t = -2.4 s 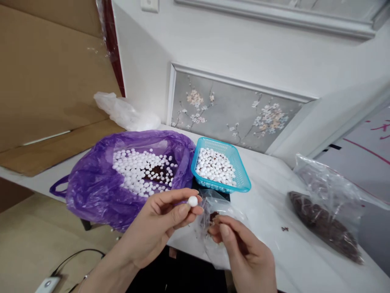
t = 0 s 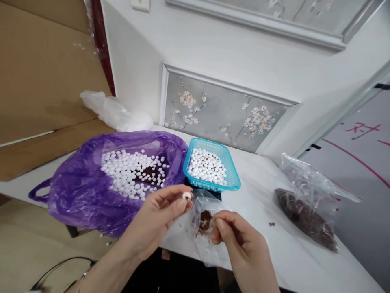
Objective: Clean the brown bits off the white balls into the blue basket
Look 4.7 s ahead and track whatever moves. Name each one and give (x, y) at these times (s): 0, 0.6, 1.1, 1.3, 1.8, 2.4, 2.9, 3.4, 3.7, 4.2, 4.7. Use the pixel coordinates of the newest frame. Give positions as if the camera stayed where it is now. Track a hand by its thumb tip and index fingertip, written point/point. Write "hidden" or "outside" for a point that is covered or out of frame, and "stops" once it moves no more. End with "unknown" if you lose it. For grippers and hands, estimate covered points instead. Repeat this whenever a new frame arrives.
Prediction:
small white ball: (186, 195) (195, 140) hidden hidden hidden hidden hidden hidden hidden hidden hidden
small white ball: hidden hidden hidden hidden (163, 183) (165, 195) (158, 201) (196, 227) (202, 225) (204, 222) (202, 221)
left hand: (184, 197)/(184, 191) (191, 145)/(193, 133) (150, 196)/(155, 203) (148, 197)/(153, 203) (158, 185)/(159, 190) (164, 197)/(166, 194) (154, 204)/(157, 199) (190, 226)/(192, 222) (197, 222)/(200, 220) (201, 219)/(202, 219) (198, 218)/(199, 217)
right hand: (212, 218)/(208, 223) (199, 224)/(188, 225) (199, 226)/(188, 224) (199, 217)/(189, 215) (205, 219)/(196, 215) outside outside (211, 235)/(206, 241) (209, 233)/(207, 230) (208, 227)/(205, 238) (205, 225)/(202, 236)

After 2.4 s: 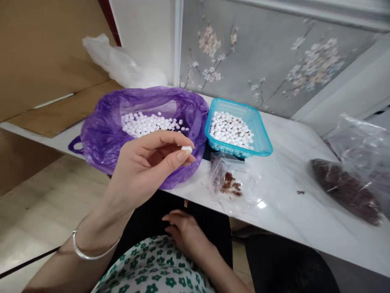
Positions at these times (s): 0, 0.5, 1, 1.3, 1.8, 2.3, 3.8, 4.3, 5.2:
small white ball: (186, 149) (178, 156) (221, 184) (226, 183) (230, 180) (227, 179) (218, 167) hidden hidden
left hand: (186, 152)/(188, 148) (175, 159)/(177, 153) (215, 182)/(216, 179) (222, 180)/(224, 178) (226, 177)/(227, 177) (223, 176)/(224, 176) (218, 173)/(213, 164) (231, 123)/(234, 97) (156, 152)/(166, 153)
right hand: (167, 231)/(153, 231) (163, 230)/(150, 237) (235, 193)/(230, 197) (233, 190)/(231, 188) (233, 186)/(230, 195) (231, 183)/(226, 193) (249, 186)/(241, 182) (220, 178)/(208, 176) (218, 182)/(208, 179)

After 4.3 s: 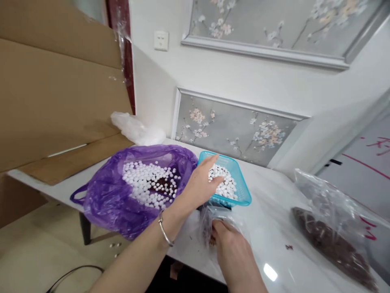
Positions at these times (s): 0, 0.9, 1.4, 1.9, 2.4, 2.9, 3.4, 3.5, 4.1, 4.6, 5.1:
small white ball: hidden hidden (203, 220) (214, 229) (215, 232) (213, 230) (212, 230) (212, 231) (210, 232) (208, 234) (208, 237)
small brown bit: hidden hidden hidden (220, 236) (221, 238) (225, 236) (222, 239) (221, 239) (212, 241) stops
left hand: (214, 178)/(215, 159) (153, 201)/(162, 202) (198, 221)/(200, 217) (212, 229)/(215, 228) (214, 231)/(215, 231) (212, 229)/(213, 229) (212, 230)/(213, 229) (210, 231)/(211, 229) (208, 233)/(206, 230) (205, 236)/(205, 235) (204, 239)/(205, 236)
right hand: (213, 231)/(202, 228) (212, 236)/(202, 231) (220, 233)/(208, 233) (217, 236)/(217, 238) (217, 239)/(215, 233) (223, 235)/(218, 235) (219, 243)/(220, 244) (218, 245)/(218, 247) (210, 243)/(210, 243) (209, 242)/(208, 247) (206, 244)/(209, 247)

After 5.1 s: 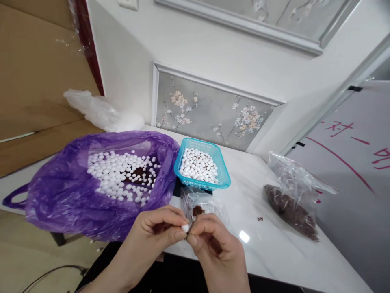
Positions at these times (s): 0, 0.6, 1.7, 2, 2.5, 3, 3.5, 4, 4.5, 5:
left hand: (181, 230)/(181, 228) (181, 231)/(187, 229) (180, 234)/(186, 241) (176, 234)/(182, 225) (179, 238)/(182, 232) (177, 228)/(179, 228) (179, 235)/(193, 232) (181, 225)/(191, 223) (178, 178)/(186, 170) (131, 196)/(141, 197)
right hand: (183, 234)/(185, 238) (188, 230)/(187, 238) (182, 230)/(186, 233) (186, 236)/(189, 230) (189, 233)/(188, 235) (188, 232)/(184, 236) (189, 235)/(189, 240) (189, 225)/(191, 227) unknown

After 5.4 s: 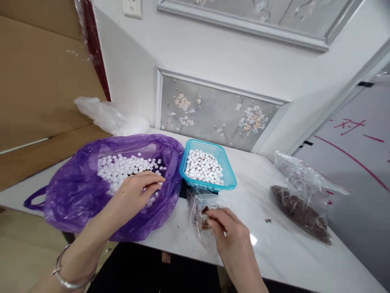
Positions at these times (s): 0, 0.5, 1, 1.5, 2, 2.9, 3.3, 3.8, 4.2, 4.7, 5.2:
small white ball: (160, 184) (203, 216) (199, 219) (196, 222) (198, 223) (199, 224) (199, 225) (194, 216) (185, 206) (185, 186) hidden
left hand: (156, 186)/(161, 186) (202, 215)/(203, 214) (196, 214)/(199, 221) (192, 213)/(195, 228) (194, 215)/(197, 228) (194, 219)/(195, 232) (192, 222)/(194, 230) (189, 212)/(193, 218) (184, 210)/(182, 205) (185, 186)/(186, 184) (166, 177)/(175, 177)
right hand: (208, 217)/(200, 215) (211, 219)/(207, 216) (207, 231)/(204, 231) (204, 230)/(202, 232) (198, 232)/(199, 236) (198, 230)/(198, 232) (195, 230)/(198, 237) (203, 224)/(204, 224) (209, 223)/(197, 220) (185, 224)/(177, 222) (194, 221)/(183, 217)

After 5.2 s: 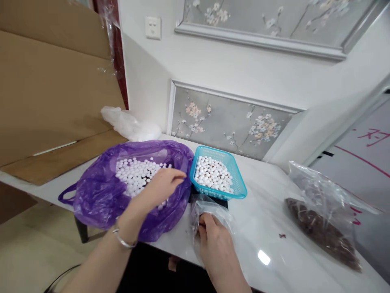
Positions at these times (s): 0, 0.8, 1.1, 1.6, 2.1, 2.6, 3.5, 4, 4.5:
small white ball: hidden (171, 190) (198, 217) (205, 222) (205, 225) (206, 227) (203, 218) (190, 208) hidden
small brown bit: hidden (207, 225) (210, 231) (215, 234) (211, 235) (209, 234) (204, 223) hidden hidden
left hand: (178, 181)/(186, 182) (165, 194)/(170, 197) (196, 221)/(196, 217) (199, 221)/(202, 219) (201, 223)/(202, 223) (203, 225)/(202, 225) (200, 216)/(202, 218) (189, 211)/(189, 209) (195, 163)/(194, 152)
right hand: (203, 228)/(192, 223) (205, 227)/(203, 229) (207, 230)/(208, 231) (212, 236)/(216, 239) (208, 236)/(210, 238) (206, 235)/(206, 240) (224, 222)/(219, 223) (230, 230)/(218, 227) (206, 228)/(197, 222)

